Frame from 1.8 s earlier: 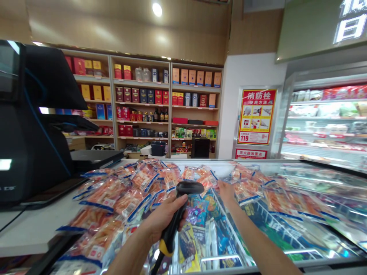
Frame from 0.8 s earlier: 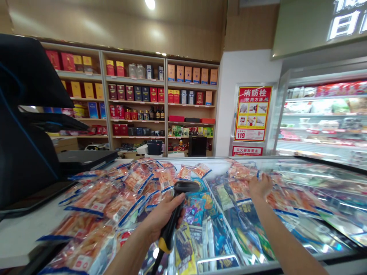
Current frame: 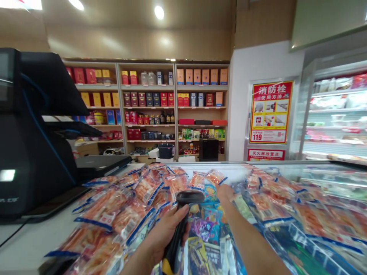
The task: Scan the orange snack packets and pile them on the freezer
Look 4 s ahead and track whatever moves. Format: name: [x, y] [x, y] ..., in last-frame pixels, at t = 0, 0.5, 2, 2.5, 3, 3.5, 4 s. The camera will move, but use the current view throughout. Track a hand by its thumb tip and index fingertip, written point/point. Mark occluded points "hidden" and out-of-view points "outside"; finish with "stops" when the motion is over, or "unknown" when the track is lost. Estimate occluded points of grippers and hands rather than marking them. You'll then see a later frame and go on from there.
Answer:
black and yellow barcode scanner: [179, 225] [179, 231] [167, 234] [162, 233] [159, 234] [177, 228] [183, 227]
orange snack packet with blue edges: [216, 178] [230, 180] [245, 185] stops
orange snack packet with blue edges: [198, 181] [198, 181] [198, 181] [198, 181] [199, 184] [211, 192] [212, 194]
left hand: [187, 204]/[185, 216] [187, 208]/[185, 221] [176, 210]/[176, 222] [171, 210]/[170, 223] [168, 209]/[167, 222] [184, 205]/[186, 218] [189, 203]/[192, 216]
right hand: [217, 185]/[219, 189] [245, 189]/[244, 188] unknown

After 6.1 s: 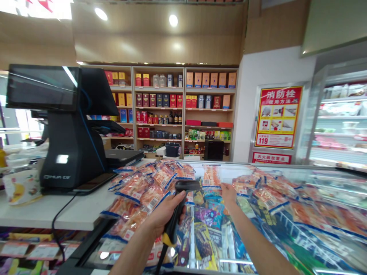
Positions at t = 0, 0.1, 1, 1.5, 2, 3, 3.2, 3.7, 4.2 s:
black and yellow barcode scanner: [178, 208] [178, 207] [165, 208] [161, 210] [177, 206] [181, 203] [178, 204] [165, 207] [130, 216]
orange snack packet with blue edges: [212, 176] [213, 177] [237, 184] [236, 185] [236, 185] hidden hidden hidden hidden
orange snack packet with blue edges: hidden hidden [184, 194] [183, 193] [203, 187] [233, 191] [237, 190] [244, 195] [244, 195]
orange snack packet with blue edges: [158, 252] [158, 252] [158, 252] [158, 252] [158, 252] [158, 252] [158, 252] [158, 252] [150, 249]
left hand: [184, 191]/[184, 202] [185, 191]/[185, 202] [172, 193]/[171, 203] [168, 194]/[169, 205] [183, 189]/[183, 201] [188, 188]/[187, 199] [185, 188]/[184, 198] [171, 192]/[172, 201] [139, 199]/[142, 208]
right hand: [222, 184]/[220, 185] [224, 186]/[222, 187] [246, 186]/[248, 183] [191, 192]/[191, 199] [213, 191]/[210, 190] [241, 194]/[240, 195] [249, 195]/[249, 196] [249, 193]/[249, 186] outside/[151, 237]

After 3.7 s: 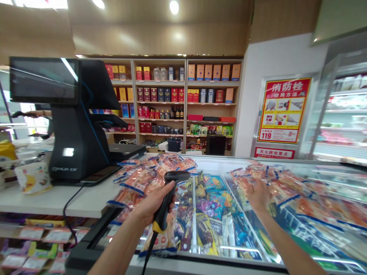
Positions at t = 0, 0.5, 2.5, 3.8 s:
black and yellow barcode scanner: [167, 197] [135, 205] [183, 192] [175, 196]
orange snack packet with blue edges: [162, 236] [155, 234] [249, 187] [249, 187]
left hand: [174, 183]/[174, 192] [143, 189]/[146, 198] [189, 177]/[189, 188] [181, 180]/[181, 190]
right hand: [250, 185]/[251, 179] [156, 264]/[155, 224] unknown

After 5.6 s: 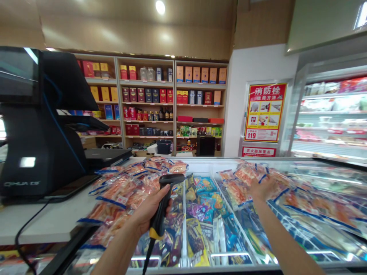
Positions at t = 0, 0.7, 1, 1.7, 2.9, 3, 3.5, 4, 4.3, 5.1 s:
black and yellow barcode scanner: [163, 202] [134, 213] [136, 215] [161, 211] [146, 208] [141, 209] [124, 210] [144, 209] [155, 209] [162, 206]
orange snack packet with blue edges: hidden [167, 188] [174, 182] [198, 178] [251, 198] stops
orange snack packet with blue edges: [178, 168] [178, 168] [178, 168] [178, 168] [178, 168] [178, 168] [178, 168] [189, 171] [194, 172] [223, 178]
left hand: [170, 186]/[169, 196] [143, 195]/[143, 204] [145, 196]/[146, 207] [169, 193]/[169, 205] [152, 192]/[154, 201] [149, 191]/[151, 201] [132, 191]/[132, 203] [149, 191]/[153, 200] [161, 191]/[162, 201] [170, 188]/[171, 200]
right hand: [255, 178]/[265, 173] [177, 188]/[177, 185] [186, 184]/[183, 184] [211, 182]/[209, 181] [193, 174]/[192, 171] [183, 173]/[183, 172] [173, 172]/[173, 169] [198, 182]/[197, 180] [202, 184]/[200, 183] [238, 181]/[238, 177]

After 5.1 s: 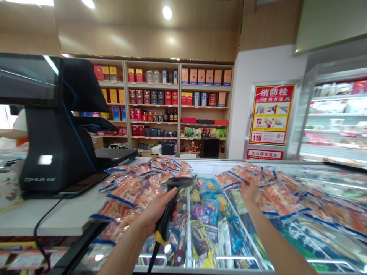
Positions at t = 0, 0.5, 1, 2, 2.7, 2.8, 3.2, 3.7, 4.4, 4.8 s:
black and yellow barcode scanner: [169, 205] [148, 209] [137, 212] [116, 232] [166, 217] [165, 217] [159, 211] [147, 212] [123, 223] [127, 224]
orange snack packet with blue edges: [154, 201] [154, 201] [154, 201] [164, 199] [200, 178] [205, 180] [225, 182] [231, 184] [231, 188] [231, 188]
left hand: [177, 188]/[178, 199] [155, 192]/[158, 201] [144, 194]/[147, 203] [126, 210]/[131, 221] [172, 200]/[173, 211] [172, 200]/[173, 211] [166, 196]/[166, 205] [154, 197]/[155, 207] [132, 204]/[134, 215] [135, 205]/[138, 214]
right hand: [244, 183]/[244, 180] [234, 185]/[238, 178] [217, 184]/[218, 178] [176, 190]/[176, 191] [211, 184]/[210, 183] [215, 185]/[214, 185] [233, 189]/[234, 191] [245, 190]/[246, 186] [176, 192]/[181, 193] [172, 196]/[177, 189]

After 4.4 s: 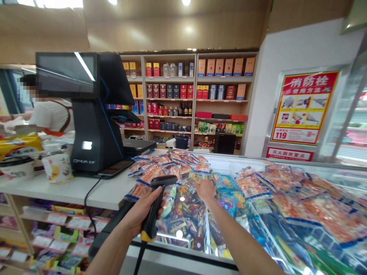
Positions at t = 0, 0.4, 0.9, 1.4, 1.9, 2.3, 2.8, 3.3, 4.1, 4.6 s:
black and yellow barcode scanner: [155, 204] [158, 205] [166, 205] [180, 203] [195, 203] [196, 211] [207, 218] [186, 213] [114, 222] [143, 217]
clear snack packet with orange edges: [193, 183] [192, 184] [202, 188] [212, 205] [226, 197] [236, 190] [233, 189] [248, 192] [248, 207] [248, 207]
orange snack packet with blue edges: [152, 210] [152, 210] [152, 210] [152, 210] [152, 210] [152, 210] [152, 210] [152, 210] [144, 216] [176, 206]
left hand: [162, 189]/[163, 198] [164, 190]/[167, 198] [173, 188]/[174, 198] [188, 188]/[189, 198] [202, 191]/[202, 202] [201, 198]/[202, 210] [210, 198]/[213, 208] [191, 194]/[193, 203] [122, 204]/[126, 217] [146, 200]/[152, 205]
right hand: [195, 183]/[200, 185] [191, 186]/[196, 180] [212, 183]/[209, 182] [218, 197]/[225, 200] unknown

